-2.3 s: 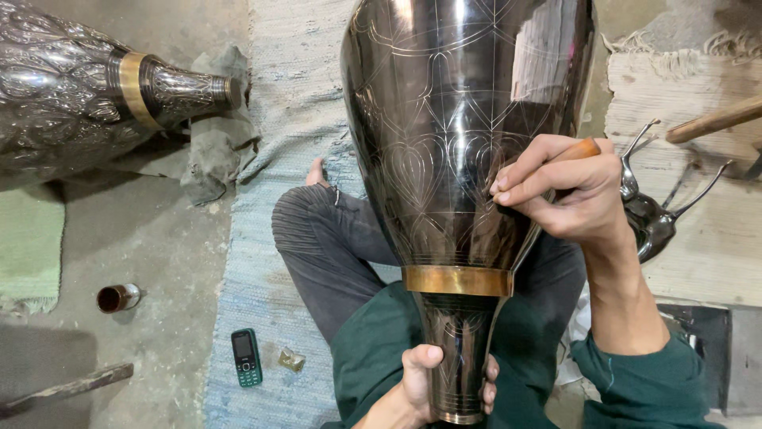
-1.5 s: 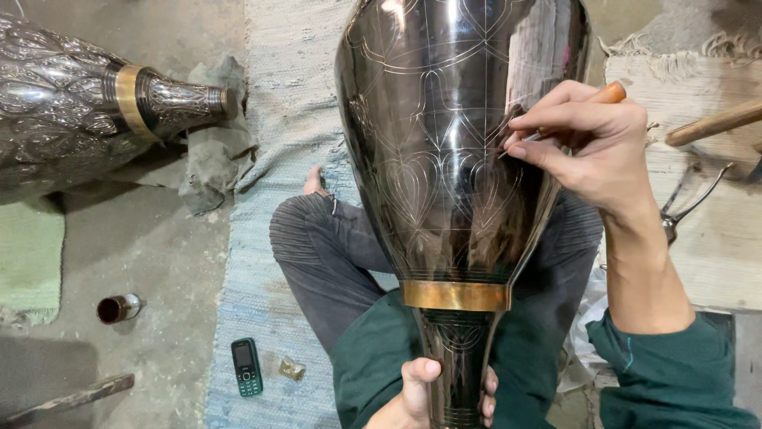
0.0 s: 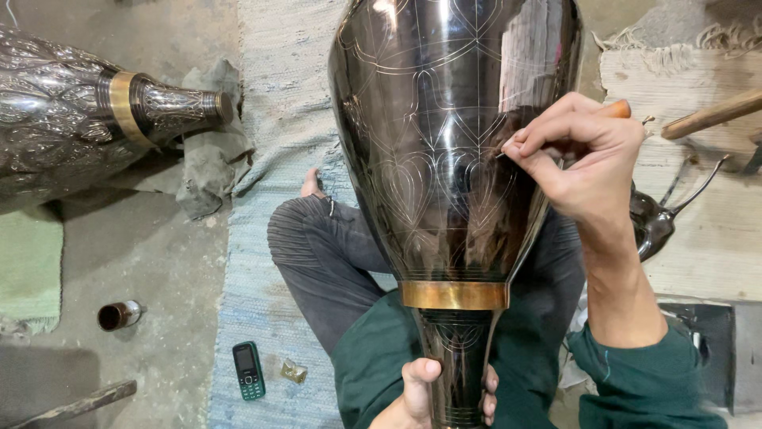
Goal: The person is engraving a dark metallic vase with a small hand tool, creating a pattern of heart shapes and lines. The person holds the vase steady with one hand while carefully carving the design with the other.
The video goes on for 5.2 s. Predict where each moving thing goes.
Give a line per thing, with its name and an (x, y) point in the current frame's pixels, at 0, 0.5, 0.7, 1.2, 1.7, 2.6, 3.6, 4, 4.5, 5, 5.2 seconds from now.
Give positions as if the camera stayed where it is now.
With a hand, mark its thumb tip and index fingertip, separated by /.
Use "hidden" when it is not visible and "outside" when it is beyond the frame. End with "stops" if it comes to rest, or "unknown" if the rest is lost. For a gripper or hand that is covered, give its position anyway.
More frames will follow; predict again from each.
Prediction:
orange-handled engraving tool: (567, 131) (566, 152) (566, 159) (565, 168) (569, 175) (565, 191) (558, 205) (555, 210) (553, 216) (546, 224) (545, 224)
right hand: (515, 141)/(523, 153) (513, 153)/(527, 169) (513, 156)/(525, 171) (515, 160)/(527, 177) (520, 163)/(530, 183) (517, 176)/(526, 193) (507, 187)/(520, 200) (505, 192)/(515, 205) (502, 199)/(513, 211) (494, 205)/(506, 220) (492, 205)/(504, 221)

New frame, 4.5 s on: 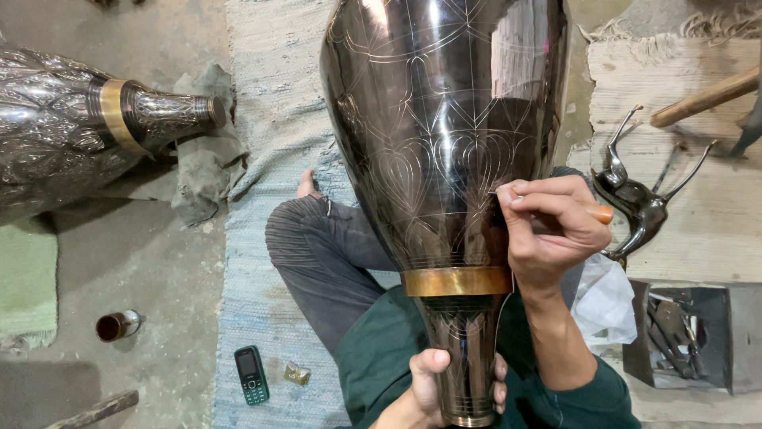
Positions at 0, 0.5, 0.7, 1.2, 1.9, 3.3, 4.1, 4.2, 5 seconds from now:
orange-handled engraving tool: (555, 204) (549, 213) (547, 212) (586, 219) (590, 102) (575, 186) (582, 193) (576, 191) (547, 168)
left hand: (438, 352)/(496, 358) (443, 348)/(496, 369) (441, 348)/(497, 358) (435, 351)/(492, 354) (440, 353)/(493, 350) (450, 363)/(493, 377) (432, 354)/(500, 327) (431, 354)/(500, 321) (430, 349)/(493, 326)
right hand: (503, 190)/(515, 202) (496, 196)/(508, 211) (494, 197)/(507, 211) (557, 217)/(566, 214) (504, 108)/(542, 81) (558, 173)/(552, 156) (556, 189)/(575, 167) (545, 185)/(565, 164) (504, 158)/(525, 139)

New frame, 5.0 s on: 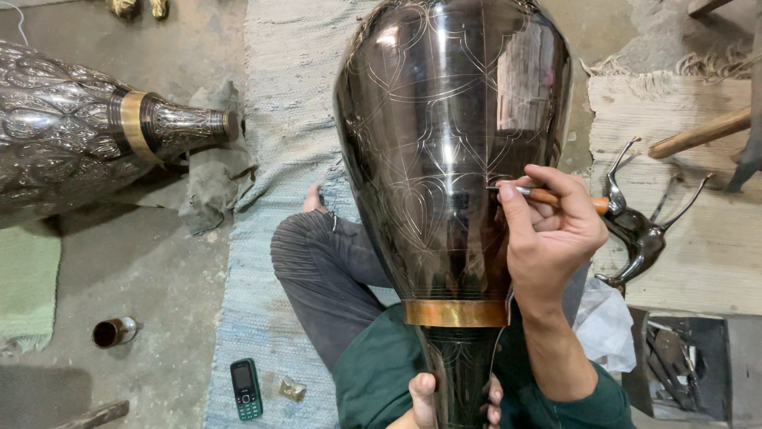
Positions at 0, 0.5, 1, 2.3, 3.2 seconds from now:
orange-handled engraving tool: (548, 197) (548, 195) (539, 196) (533, 198) (532, 201)
right hand: (507, 186)/(528, 169) (504, 181)/(516, 179) (495, 181)/(502, 183) (489, 193)/(493, 192) (487, 202)/(490, 204)

